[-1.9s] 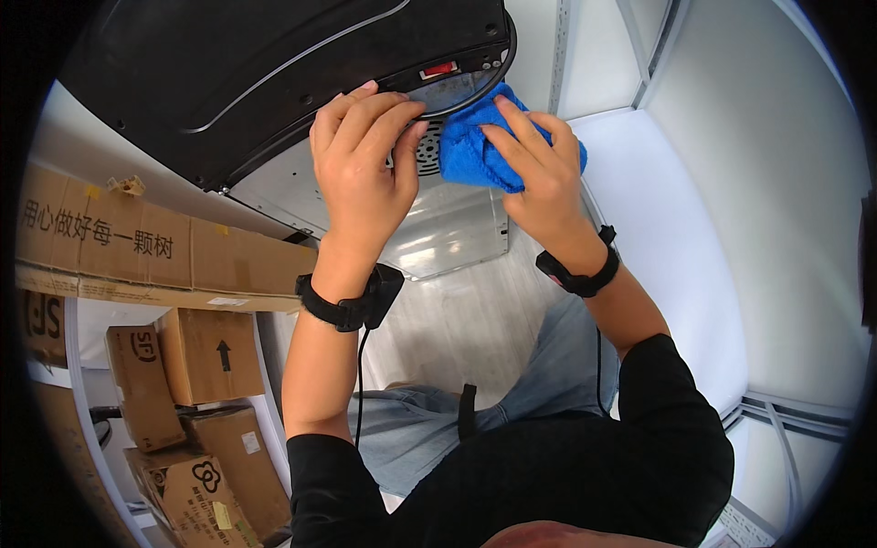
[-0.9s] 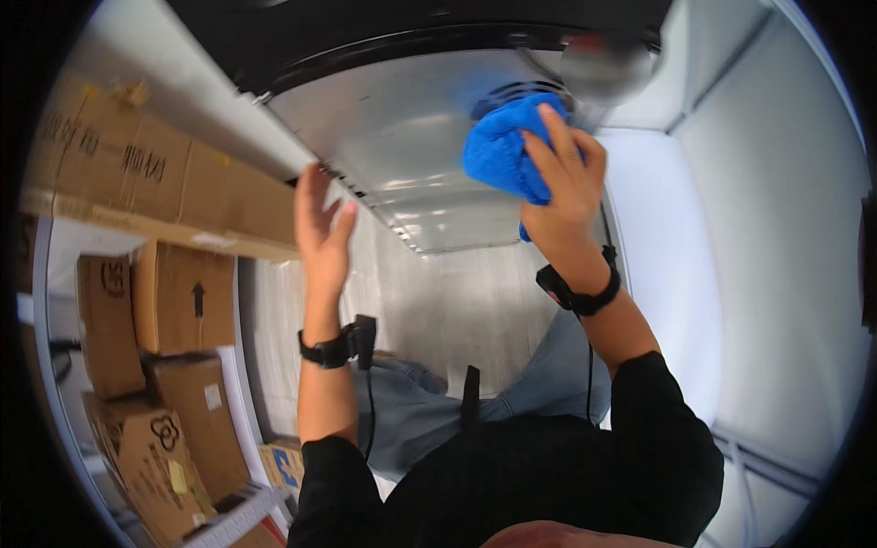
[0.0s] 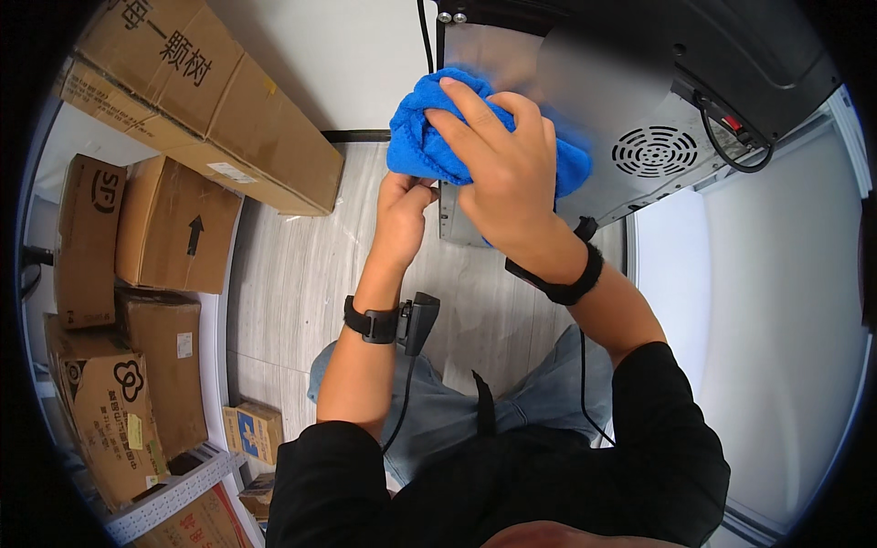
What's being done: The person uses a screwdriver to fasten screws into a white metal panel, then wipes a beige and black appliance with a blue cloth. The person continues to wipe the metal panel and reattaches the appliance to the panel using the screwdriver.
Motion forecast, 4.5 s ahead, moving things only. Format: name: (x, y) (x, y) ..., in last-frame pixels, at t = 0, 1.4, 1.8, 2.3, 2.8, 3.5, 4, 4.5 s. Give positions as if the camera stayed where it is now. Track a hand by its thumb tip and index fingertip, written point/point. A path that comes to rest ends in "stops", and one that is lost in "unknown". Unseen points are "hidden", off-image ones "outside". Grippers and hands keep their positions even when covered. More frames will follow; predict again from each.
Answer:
blue cloth: (449, 130) (620, 130) (459, 149) (458, 169) (600, 204) (588, 212) (582, 217) (641, 210)
left hand: (427, 191)/(442, 157) (423, 165)/(417, 131) (385, 152)/(409, 127) (382, 148)/(416, 130) (406, 152)/(409, 135) (427, 151)/(396, 132) (427, 148)/(386, 129) (424, 144)/(380, 128)
right hand: (484, 157)/(441, 116) (629, 172)/(638, 124) (480, 169)/(450, 139) (464, 182)/(448, 161) (598, 225)/(610, 204) (576, 229)/(606, 209) (578, 231)/(606, 212) (629, 231)/(664, 208)

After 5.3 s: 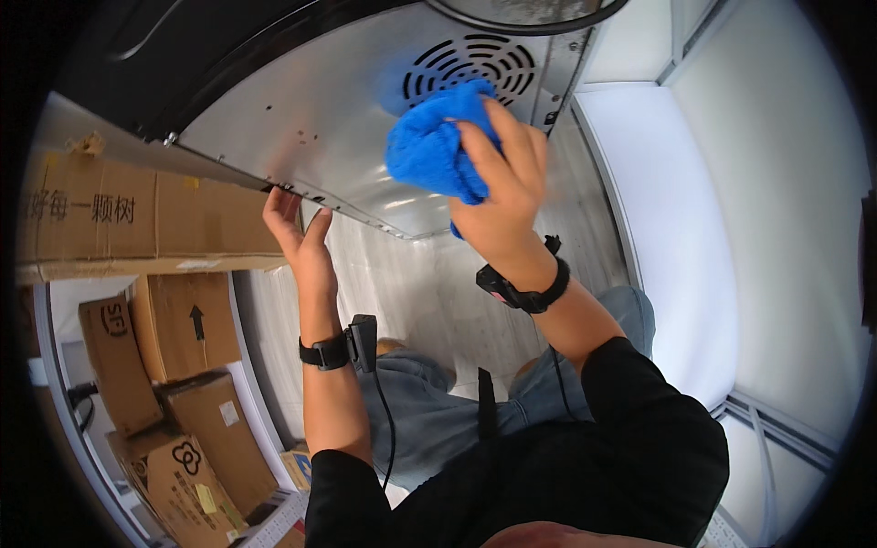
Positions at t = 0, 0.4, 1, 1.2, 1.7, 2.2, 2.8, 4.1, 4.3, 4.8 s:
blue cloth: (438, 142) (425, 141) (335, 137) (314, 166) (408, 126) (486, 149) (381, 199) (468, 165) (457, 176) (477, 177)
left hand: (324, 211)/(279, 184) (321, 226)/(294, 176) (331, 224)/(310, 170) (327, 226)/(307, 172) (327, 237)/(303, 174) (320, 226)/(324, 176) (323, 201)/(325, 166) (345, 210)/(317, 183) stops
right hand: (460, 160)/(453, 122) (439, 153)/(432, 113) (378, 160)/(326, 118) (362, 172)/(311, 142) (441, 145)/(417, 107) (494, 161)/(492, 123) (397, 213)/(368, 198) (479, 179)/(483, 156) (468, 189)/(471, 167) (479, 185)/(487, 166)

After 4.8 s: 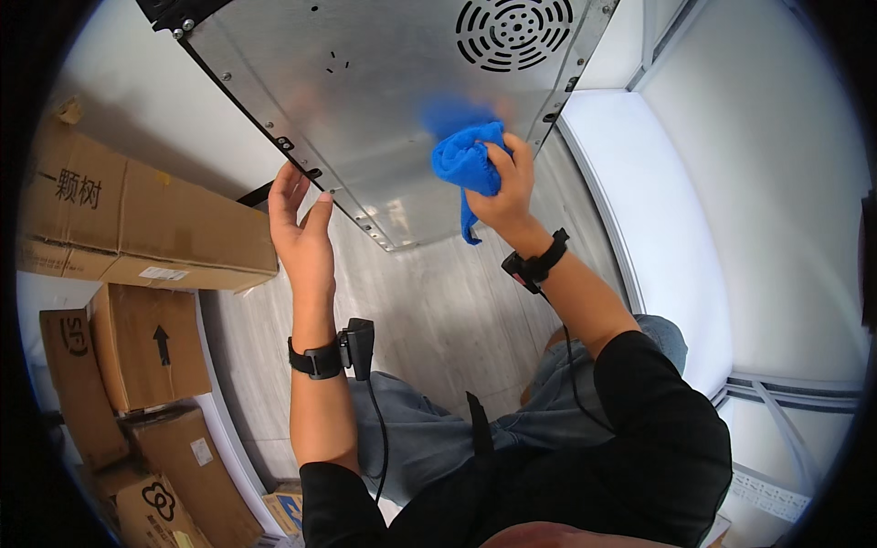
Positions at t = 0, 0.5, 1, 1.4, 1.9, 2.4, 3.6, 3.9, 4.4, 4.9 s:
blue cloth: (469, 159) (398, 175) (377, 182) (479, 154) (427, 165) (382, 218) (378, 225) (399, 209) (479, 173) (507, 177)
left hand: (324, 196)/(291, 163) (323, 220)/(291, 162) (322, 222)/(289, 164) (315, 202)/(281, 169) (320, 208)/(292, 159) (329, 217)/(316, 155) (326, 212)/(316, 169) (348, 220)/(345, 188) (355, 216)/(346, 189) (332, 215)/(324, 198)
right hand: (471, 171)/(481, 143) (413, 195)/(403, 161) (399, 197)/(379, 168) (493, 172)/(493, 138) (444, 180)/(433, 145) (393, 221)/(368, 206) (391, 229)/(366, 215) (413, 220)/(395, 199) (477, 189)/(489, 158) (499, 178)/(527, 157)

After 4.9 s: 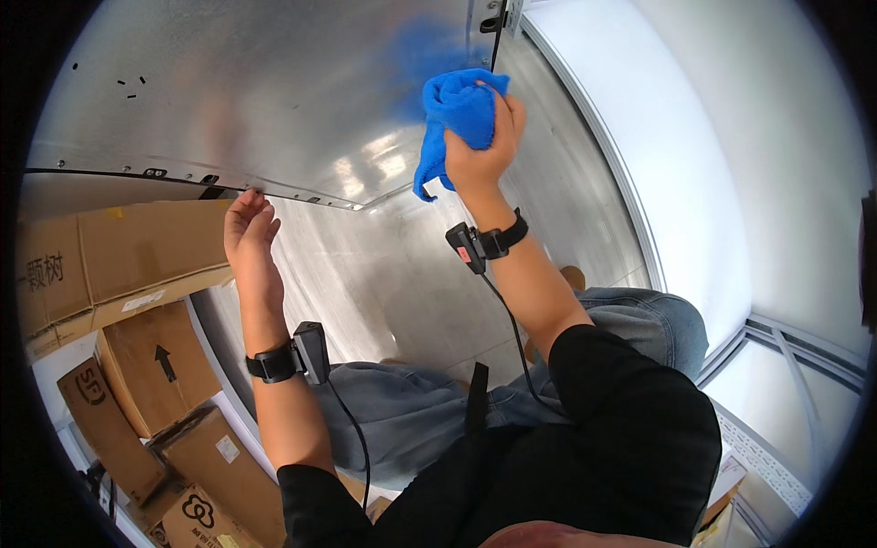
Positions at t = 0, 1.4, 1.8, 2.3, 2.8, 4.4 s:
blue cloth: (458, 112) (452, 146) (456, 145) (445, 152) (372, 186) (471, 166)
left hand: (262, 207)/(252, 189) (257, 206)/(252, 193) (256, 207)/(250, 196) (260, 206)/(258, 192) (301, 203)/(303, 193) (336, 200)/(344, 196)
right hand: (449, 115)/(480, 82) (444, 151)/(481, 122) (447, 149)/(486, 112) (440, 152)/(482, 121) (386, 195)/(370, 164) (471, 164)/(501, 142)

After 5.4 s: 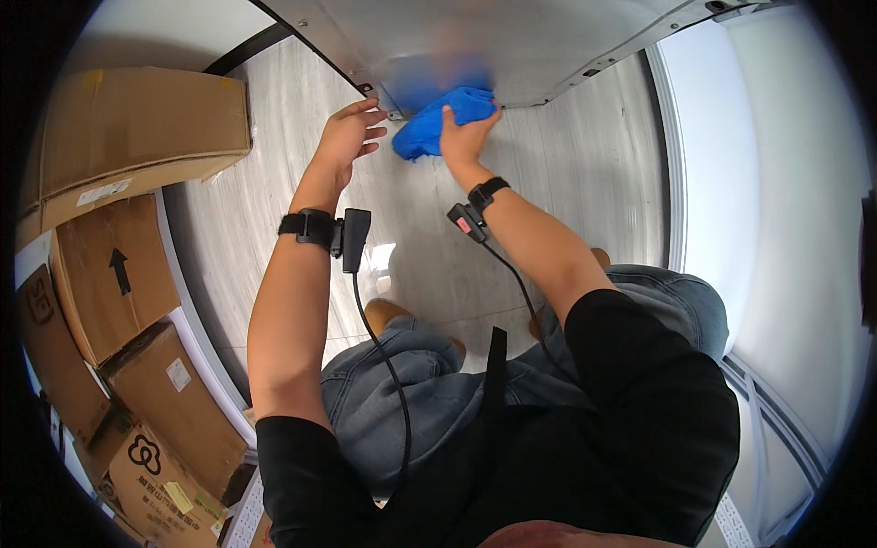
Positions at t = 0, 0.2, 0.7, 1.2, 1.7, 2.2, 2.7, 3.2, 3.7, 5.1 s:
blue cloth: (443, 118) (415, 120) (489, 122) (523, 104) (524, 97) (559, 85) (544, 76) (430, 64) (336, 19) hidden
left hand: (373, 114)/(376, 102) (372, 117)/(372, 104) (365, 113)/(365, 104) (361, 113)/(362, 106) (364, 112)/(367, 104) (363, 112)/(366, 106) (364, 111)/(366, 104) (363, 116)/(366, 105) (286, 48)/(295, 30) outside
right hand: (446, 108)/(494, 99) (418, 111)/(469, 105) (505, 109)/(542, 114) (520, 99)/(562, 91) (517, 89)/(567, 83) (544, 77)/(604, 73) (525, 79)/(584, 59) (429, 90)/(438, 34) (375, 42)/outside unknown

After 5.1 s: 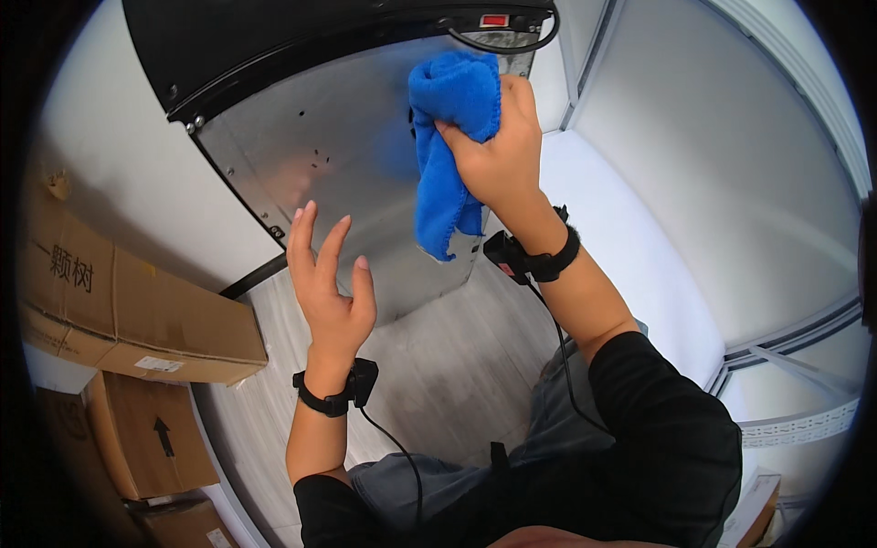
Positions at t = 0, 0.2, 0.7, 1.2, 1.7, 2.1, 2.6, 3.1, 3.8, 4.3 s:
blue cloth: (452, 123) (475, 126) (388, 205) (355, 256) (466, 226) (356, 272) (417, 283) (371, 308) (435, 297) (447, 250)
left hand: (353, 261)/(346, 221) (364, 259)/(359, 214) (353, 256)/(341, 202) (326, 275)/(317, 228) (336, 281)/(323, 240) (335, 277)/(319, 239) (341, 280)/(346, 264) (364, 303)/(357, 285) (373, 301)/(362, 282) (411, 271)/(407, 242)
right hand: (442, 126)/(469, 82) (468, 129)/(493, 85) (412, 223)/(406, 177) (363, 269)/(348, 245) (457, 229)/(476, 204) (363, 288)/(354, 261) (422, 292)/(421, 270) (379, 318)/(375, 295) (431, 291)/(448, 273) (437, 258)/(457, 226)

